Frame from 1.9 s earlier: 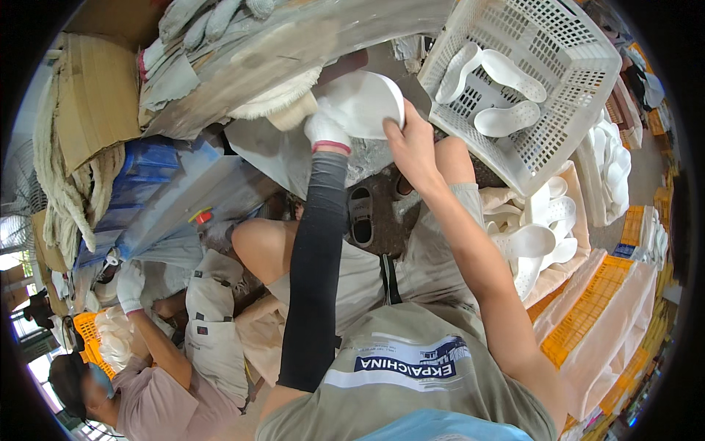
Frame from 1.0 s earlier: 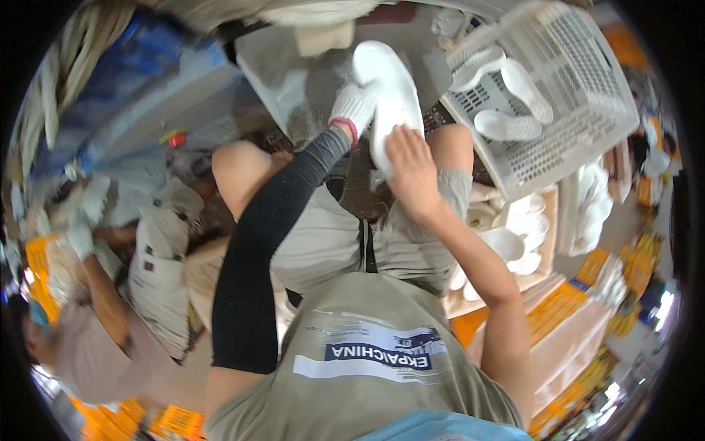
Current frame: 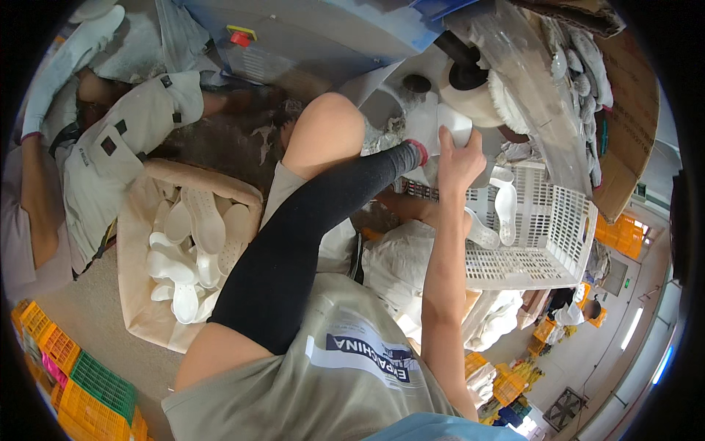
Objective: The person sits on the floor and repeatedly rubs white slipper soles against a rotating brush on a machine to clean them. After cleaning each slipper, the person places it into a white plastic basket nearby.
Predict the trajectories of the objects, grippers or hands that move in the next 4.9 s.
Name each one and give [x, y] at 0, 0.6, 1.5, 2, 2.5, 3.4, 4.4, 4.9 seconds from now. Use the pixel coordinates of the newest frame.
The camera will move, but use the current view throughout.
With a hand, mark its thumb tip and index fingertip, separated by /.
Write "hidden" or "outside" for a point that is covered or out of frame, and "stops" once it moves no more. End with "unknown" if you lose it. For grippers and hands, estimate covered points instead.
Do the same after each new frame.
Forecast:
white slipper sole: [449, 125] [437, 168] [426, 160] [429, 113] [423, 149] [463, 245] hidden hidden
left hand: [440, 111]/[445, 109] [423, 116]/[448, 129] [418, 109]/[435, 117] [424, 96]/[437, 101] [429, 91]/[441, 99] [430, 137]/[438, 155] [385, 166]/[375, 170] [423, 186]/[413, 192]
right hand: [444, 134]/[460, 135] [428, 205]/[446, 192] [405, 218]/[423, 212] [438, 123]/[446, 126] [409, 168]/[440, 159] [432, 320]/[448, 302] [474, 192]/[473, 200] [475, 215]/[477, 214]

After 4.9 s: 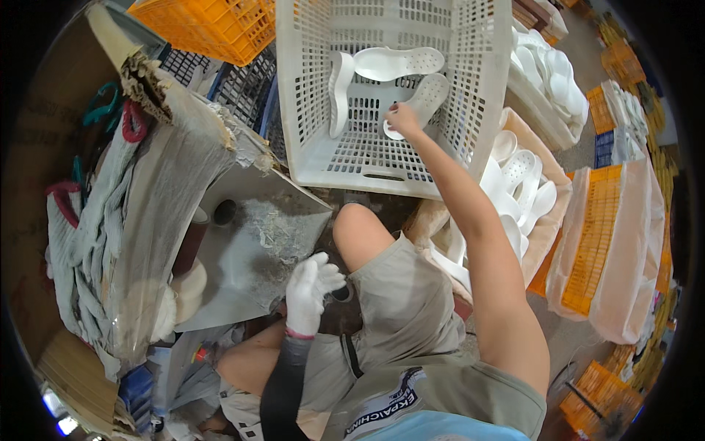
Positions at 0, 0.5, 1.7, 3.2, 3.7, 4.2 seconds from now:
white slipper sole: [419, 106] [392, 107] [272, 246] [262, 261] [265, 277] [292, 234]
left hand: [305, 268]/[318, 263] [282, 275]/[296, 268] [224, 239]/[230, 223] [227, 250]/[231, 236] [234, 266]/[240, 246] [232, 224]/[237, 208]
right hand: [392, 115]/[394, 109] [394, 99]/[396, 97] [267, 254]/[260, 216] [238, 328]/[230, 306] [257, 342]/[250, 328] [252, 281]/[240, 251]

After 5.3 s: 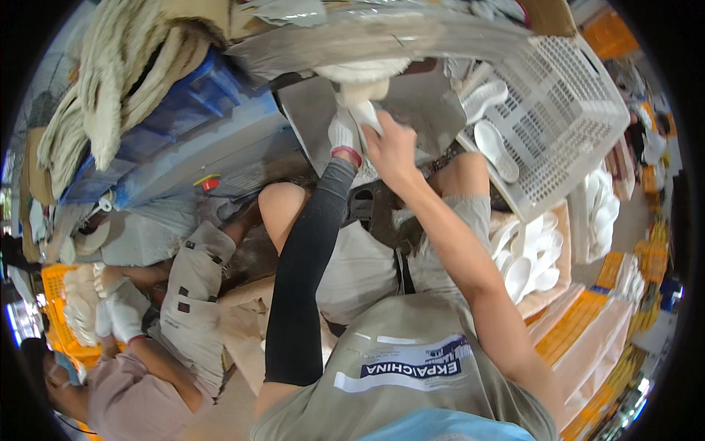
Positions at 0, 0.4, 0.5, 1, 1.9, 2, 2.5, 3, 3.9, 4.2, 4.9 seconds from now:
white slipper sole: [365, 116] [380, 162] [383, 154] [368, 150] hidden hidden hidden hidden hidden hidden hidden
white slipper sole: [496, 151] [496, 151] [496, 151] [496, 151] [492, 148] [492, 150] [450, 159] [364, 163] [373, 138] [416, 120] [403, 136]
left hand: [355, 110]/[359, 104] [340, 94]/[357, 90] [337, 98]/[356, 93] [308, 109]/[338, 98] [454, 178]/[458, 180] [434, 164]/[440, 167] [453, 177]/[447, 162] [347, 144]/[355, 132] [370, 107]/[364, 106] [390, 90]/[398, 95] [388, 121]/[390, 119]
right hand: [366, 128]/[374, 124] [364, 147]/[371, 117] [375, 150]/[374, 127] [386, 172]/[395, 143] [503, 153]/[510, 148] [501, 158]/[505, 152] [463, 192]/[464, 163] [385, 172]/[381, 143] [393, 98]/[400, 90] [437, 142]/[450, 117] [419, 155]/[420, 129]

